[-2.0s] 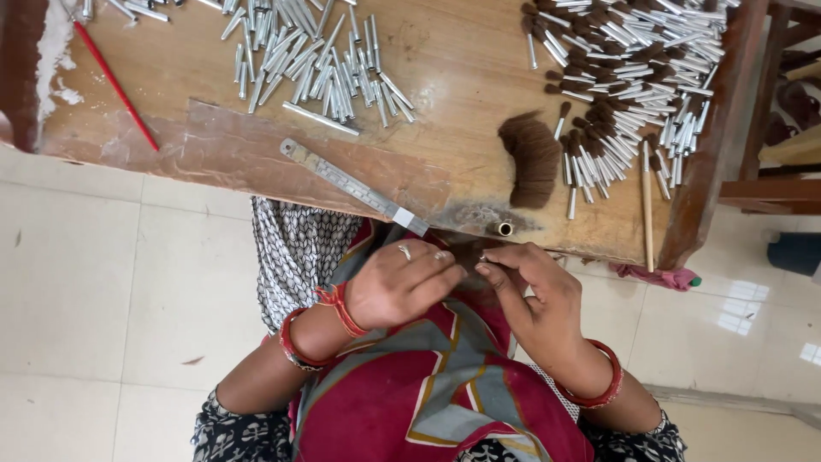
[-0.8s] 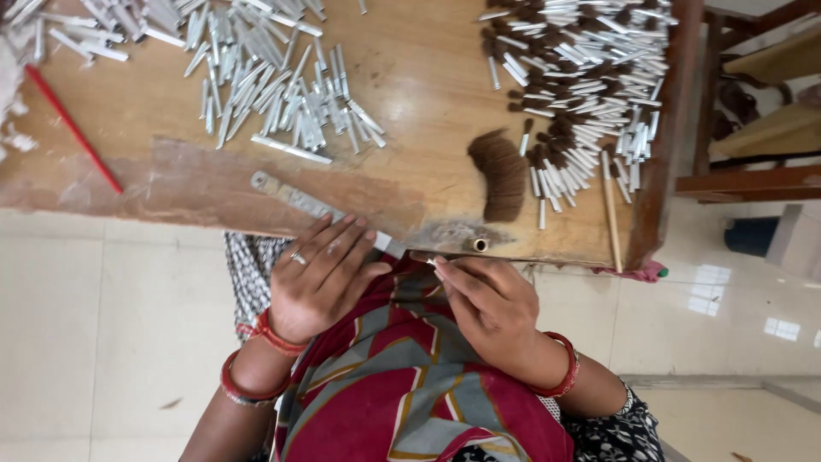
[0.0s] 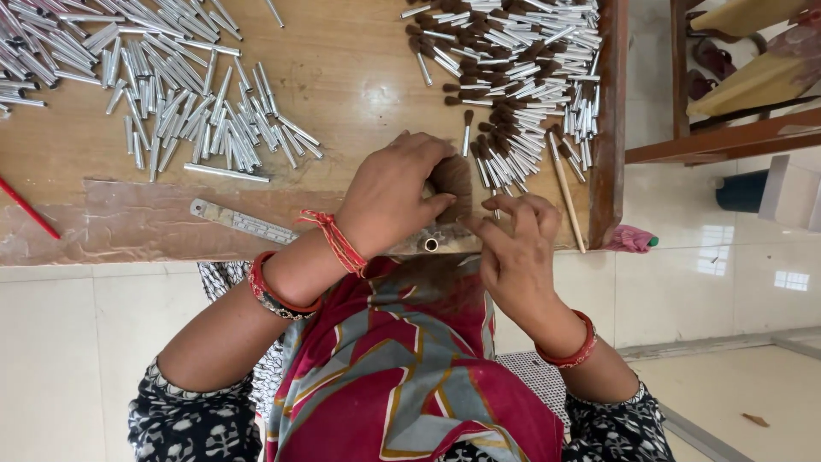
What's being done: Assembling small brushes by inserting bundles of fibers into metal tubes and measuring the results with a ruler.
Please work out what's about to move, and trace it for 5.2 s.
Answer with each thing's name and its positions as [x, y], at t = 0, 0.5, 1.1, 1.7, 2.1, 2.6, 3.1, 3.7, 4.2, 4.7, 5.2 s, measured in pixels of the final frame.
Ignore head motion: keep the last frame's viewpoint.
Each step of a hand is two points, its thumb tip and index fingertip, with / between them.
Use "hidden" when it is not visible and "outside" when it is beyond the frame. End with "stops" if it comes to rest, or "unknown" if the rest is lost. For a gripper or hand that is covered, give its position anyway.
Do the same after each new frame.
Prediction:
small tuft of brown fibers: hidden hidden [462, 227] [451, 237] [452, 240] [442, 277] [440, 280] [451, 237] [445, 241] [438, 249] [442, 249]
left hand: [447, 202]/[447, 152] [455, 217]/[458, 128] [448, 216]/[458, 132] [455, 204]/[446, 118] [385, 232]/[370, 189] [434, 285]/[435, 276] [438, 287]/[440, 287] [424, 249]/[430, 226] [423, 259]/[435, 231] [420, 261]/[423, 210] [424, 259]/[425, 210]
right hand: [493, 241]/[467, 221] [470, 244]/[463, 228] [473, 242]/[463, 228] [465, 247]/[462, 236] [466, 258]/[454, 238] [452, 285]/[450, 272] [452, 293]/[448, 276] [468, 243]/[465, 235] [456, 253]/[452, 230] [446, 273]/[451, 236] [441, 264]/[440, 233]

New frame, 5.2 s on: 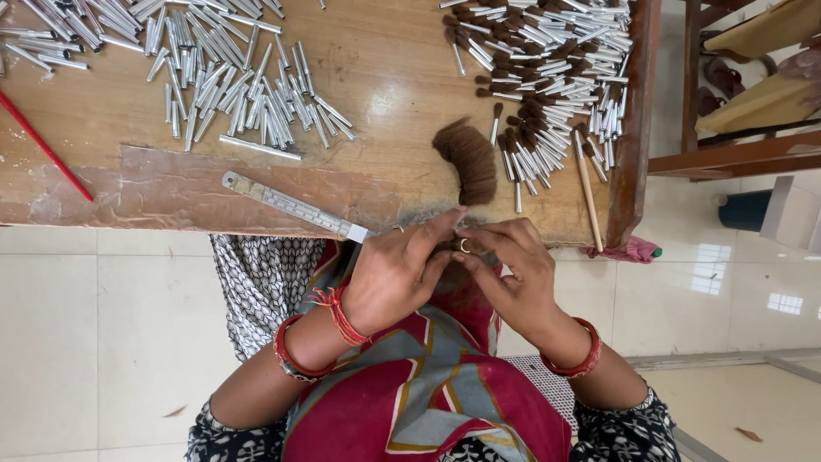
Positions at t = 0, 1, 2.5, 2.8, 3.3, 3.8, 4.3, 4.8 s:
silver metal tube: [343, 128] [343, 128] [343, 128] [343, 128] [343, 128] [343, 128] [397, 194] [455, 263]
small tuft of brown fibers: [466, 245] [464, 232] [469, 269] [467, 270] [455, 277] [458, 282] [467, 277] [467, 266]
left hand: [447, 254]/[454, 205] [464, 250]/[454, 222] [457, 270]/[470, 272] [456, 272]/[461, 275] [452, 277]/[451, 277] [451, 287]/[454, 288] [334, 129]/[338, 130] [442, 260]/[450, 252]
right hand: [462, 260]/[465, 230] [472, 247]/[466, 219] [483, 268]/[478, 263] [479, 275]/[477, 263] [469, 294]/[466, 259] [467, 293]/[462, 274] [479, 277]/[478, 266] [482, 275]/[483, 265]

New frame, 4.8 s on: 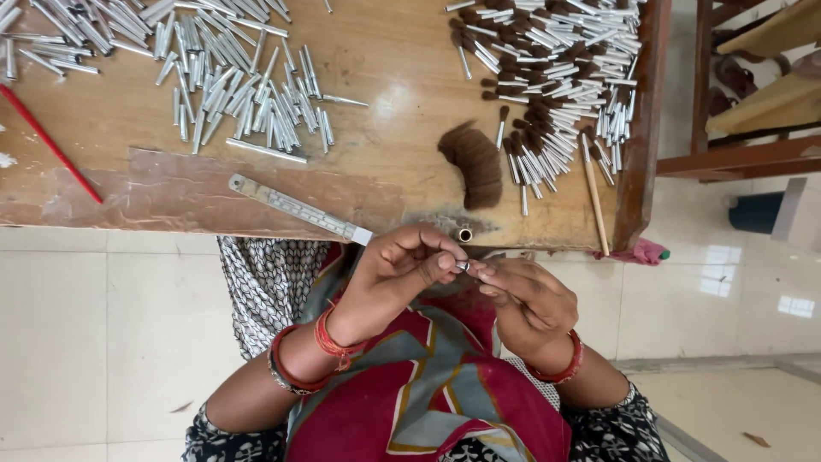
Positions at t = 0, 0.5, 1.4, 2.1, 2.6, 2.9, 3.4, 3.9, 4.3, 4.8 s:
silver metal tube: [459, 266] [462, 281] [457, 267] [461, 275] [464, 274] [464, 271] [462, 263] [454, 258] [431, 222] [427, 215]
wooden stick: [595, 194] [595, 194] [595, 194] [595, 194] [595, 194] [595, 194] [595, 194] [595, 194] [598, 176] [503, 266]
left hand: [446, 262]/[455, 254] [448, 272]/[448, 268] [442, 263]/[440, 258] [443, 268]/[442, 259] [448, 269]/[448, 261] [447, 268]/[445, 257] [443, 265]/[438, 255] [447, 269]/[448, 251] [427, 228]/[428, 217] [421, 218]/[422, 208]
right hand: [486, 277]/[487, 268] [482, 284]/[485, 273] [476, 279]/[470, 260] [466, 290]/[466, 251] [479, 287]/[474, 261] [482, 284]/[476, 262] [467, 294]/[488, 253] [472, 267]/[482, 251] [595, 194]/[613, 172] [500, 268]/[486, 246]

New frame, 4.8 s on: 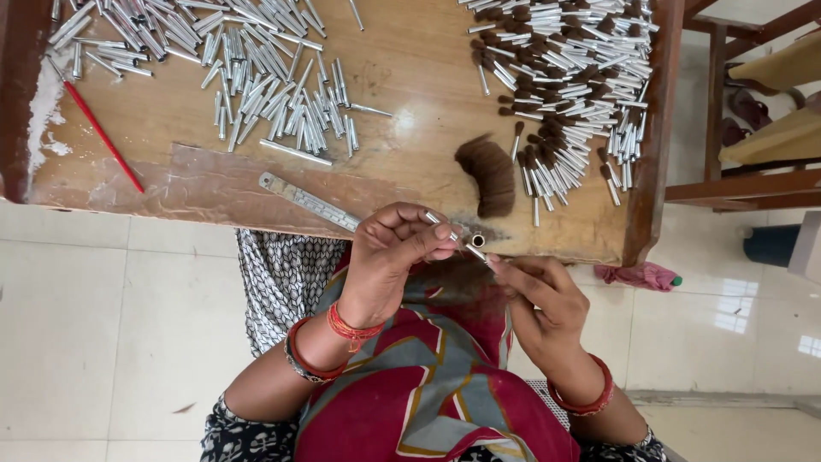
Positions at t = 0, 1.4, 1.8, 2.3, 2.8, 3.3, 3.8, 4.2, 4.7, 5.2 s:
silver metal tube: [441, 227] [478, 268] [481, 270] [478, 267] [455, 270] [413, 260] [409, 259] [418, 272] [450, 271] [525, 241]
wooden stick: [513, 280] [603, 216] stops
left hand: [436, 230]/[437, 220] [473, 281]/[477, 267] [475, 287]/[476, 273] [469, 285]/[467, 258] [431, 314]/[442, 297] [371, 259]/[370, 234] [364, 262]/[373, 235] [415, 284]/[400, 264] [450, 290]/[449, 279] [482, 259]/[476, 233]
right hand: [510, 282]/[498, 260] [487, 273]/[486, 258] [490, 269]/[490, 264] [479, 277]/[483, 264] [463, 278]/[460, 262] [429, 275]/[421, 258] [422, 273]/[412, 255] [432, 286]/[433, 272] [459, 278]/[457, 268] [534, 239]/[534, 231]

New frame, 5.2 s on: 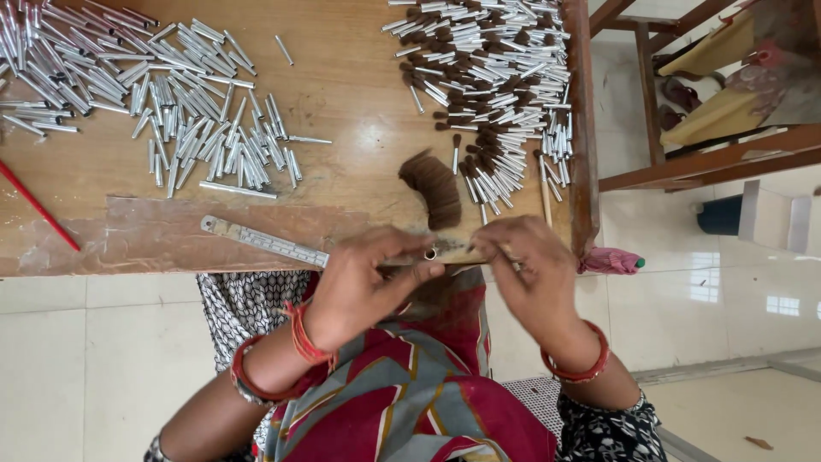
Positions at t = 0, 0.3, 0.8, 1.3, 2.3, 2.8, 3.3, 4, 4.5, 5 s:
small tuft of brown fibers: hidden hidden hidden hidden [447, 255] [453, 242] [454, 246] [449, 258] [439, 291] [435, 295]
left hand: [435, 270]/[427, 246] [439, 211]/[427, 162] [441, 223]/[442, 180] [443, 234]/[452, 156] [398, 228]/[387, 185] [446, 231]/[447, 167] [445, 232]/[466, 160] [396, 233]/[389, 199] [427, 297]/[432, 287] [434, 300]/[434, 300]
right hand: [483, 243]/[482, 235] [513, 219]/[505, 199] [486, 255]/[456, 236] [462, 258]/[457, 244] [465, 267]/[448, 250] [470, 262]/[457, 245] [462, 257]/[455, 243] [460, 274]/[449, 257] [454, 295]/[447, 286] [443, 308]/[440, 287]

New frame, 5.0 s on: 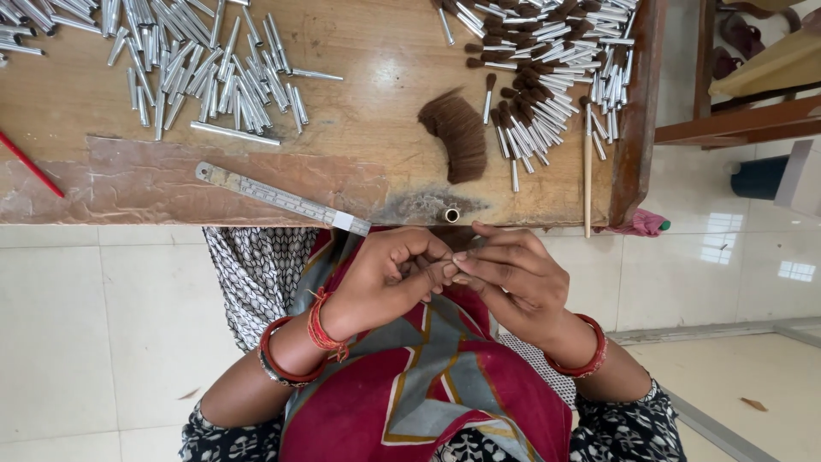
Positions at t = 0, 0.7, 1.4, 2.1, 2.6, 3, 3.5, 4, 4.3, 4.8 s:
small tuft of brown fibers: [453, 263] [470, 223] [461, 227] [455, 230] [456, 219] [460, 219] [456, 215] [451, 215] [467, 223] [460, 256]
left hand: [451, 268]/[451, 268] [446, 231]/[455, 210] [446, 238]/[448, 187] [437, 244]/[436, 168] [446, 240]/[434, 208] [456, 236]/[440, 208] [449, 228]/[441, 209] [445, 228]/[442, 213] [452, 250]/[449, 234] [448, 258]/[456, 263]
right hand: [460, 278]/[460, 256] [484, 228]/[481, 217] [465, 251]/[473, 212] [454, 244]/[453, 216] [461, 231]/[458, 208] [464, 232]/[458, 204] [466, 233]/[461, 204] [456, 224]/[453, 204] [482, 229]/[480, 225] [476, 258]/[472, 247]

